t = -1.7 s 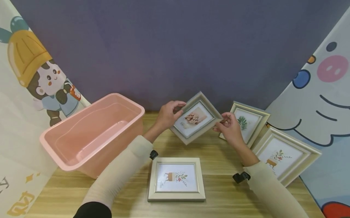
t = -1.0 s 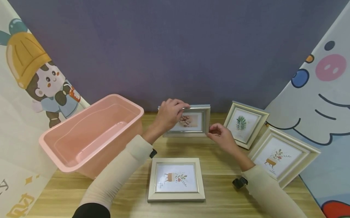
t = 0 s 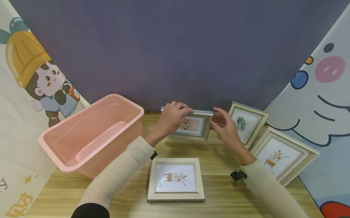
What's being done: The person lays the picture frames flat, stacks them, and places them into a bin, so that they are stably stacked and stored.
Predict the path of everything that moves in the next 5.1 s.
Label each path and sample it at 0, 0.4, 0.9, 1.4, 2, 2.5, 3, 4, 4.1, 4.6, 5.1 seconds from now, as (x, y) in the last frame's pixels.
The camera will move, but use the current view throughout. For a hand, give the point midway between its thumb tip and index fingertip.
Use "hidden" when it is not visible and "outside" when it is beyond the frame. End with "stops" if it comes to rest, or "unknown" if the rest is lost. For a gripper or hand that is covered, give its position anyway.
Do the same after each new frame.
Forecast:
left hand: (191, 113) (191, 113) (190, 114) (177, 113) (173, 110) (172, 108) (174, 112) (173, 112) (173, 113) stops
right hand: (214, 117) (211, 119) (213, 120) (217, 121) (220, 122) (217, 123) (216, 125) (220, 124) stops

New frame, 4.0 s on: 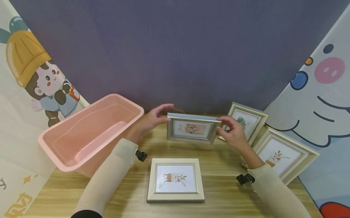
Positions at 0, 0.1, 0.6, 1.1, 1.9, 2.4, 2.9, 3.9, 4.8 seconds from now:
silver picture frame with pink flower photo: (192, 128) (192, 129) (192, 128) (191, 129) (187, 146) (183, 156) (179, 165) (177, 173) (177, 174)
left hand: (173, 112) (173, 113) (172, 116) (171, 115) (167, 127) (162, 138) (159, 146) (157, 155) (158, 157)
right hand: (220, 125) (220, 125) (220, 124) (220, 123) (213, 130) (205, 140) (201, 148) (197, 156) (197, 157)

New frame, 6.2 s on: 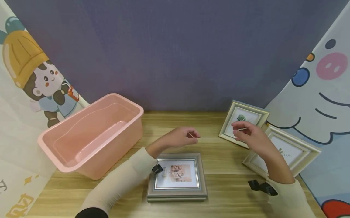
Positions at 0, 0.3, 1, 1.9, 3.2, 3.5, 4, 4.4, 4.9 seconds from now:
left hand: (201, 141) (216, 142) (244, 142) (259, 139) (264, 144) stops
right hand: (235, 129) (256, 125) (317, 124) (306, 145) (310, 145) (312, 143) (313, 140) (315, 141) (318, 142)

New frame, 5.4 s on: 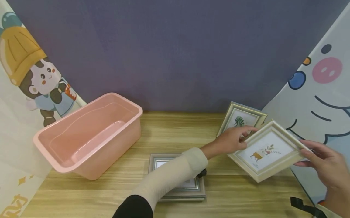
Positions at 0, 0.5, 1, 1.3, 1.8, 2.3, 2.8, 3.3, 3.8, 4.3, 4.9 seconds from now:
cream picture frame with deer print: (265, 152) (247, 145) (233, 135) (225, 129) (206, 124) (195, 126) (194, 126) (193, 128) (193, 128) (195, 129) (197, 129)
left hand: (254, 137) (240, 130) (228, 122) (222, 117) (208, 110) (197, 115) (195, 114) (196, 118) (196, 120) (190, 117) (177, 117)
right hand: (303, 145) (282, 143) (266, 138) (256, 136) (231, 137) (219, 139) (225, 124) (219, 121) (219, 123) (222, 123) (224, 124)

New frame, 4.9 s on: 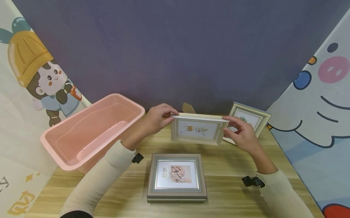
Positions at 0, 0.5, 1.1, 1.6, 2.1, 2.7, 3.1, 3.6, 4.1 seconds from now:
cream picture frame with deer print: (197, 129) (197, 130) (195, 132) (195, 132) (196, 133) (195, 129) (195, 131) (194, 133) (191, 140)
left hand: (178, 117) (176, 113) (175, 112) (176, 113) (176, 113) (174, 113) (174, 119) (172, 120) (170, 121)

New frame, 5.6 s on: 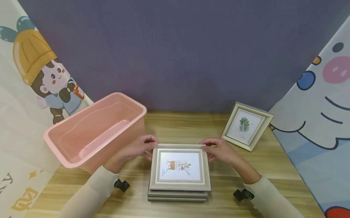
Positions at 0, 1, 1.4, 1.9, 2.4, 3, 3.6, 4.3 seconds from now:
left hand: (159, 146) (158, 152) (158, 152) (158, 152) (164, 141) (185, 127) (206, 120) (226, 119)
right hand: (203, 148) (200, 153) (200, 153) (200, 152) (206, 145) (222, 130) (238, 118) (264, 111)

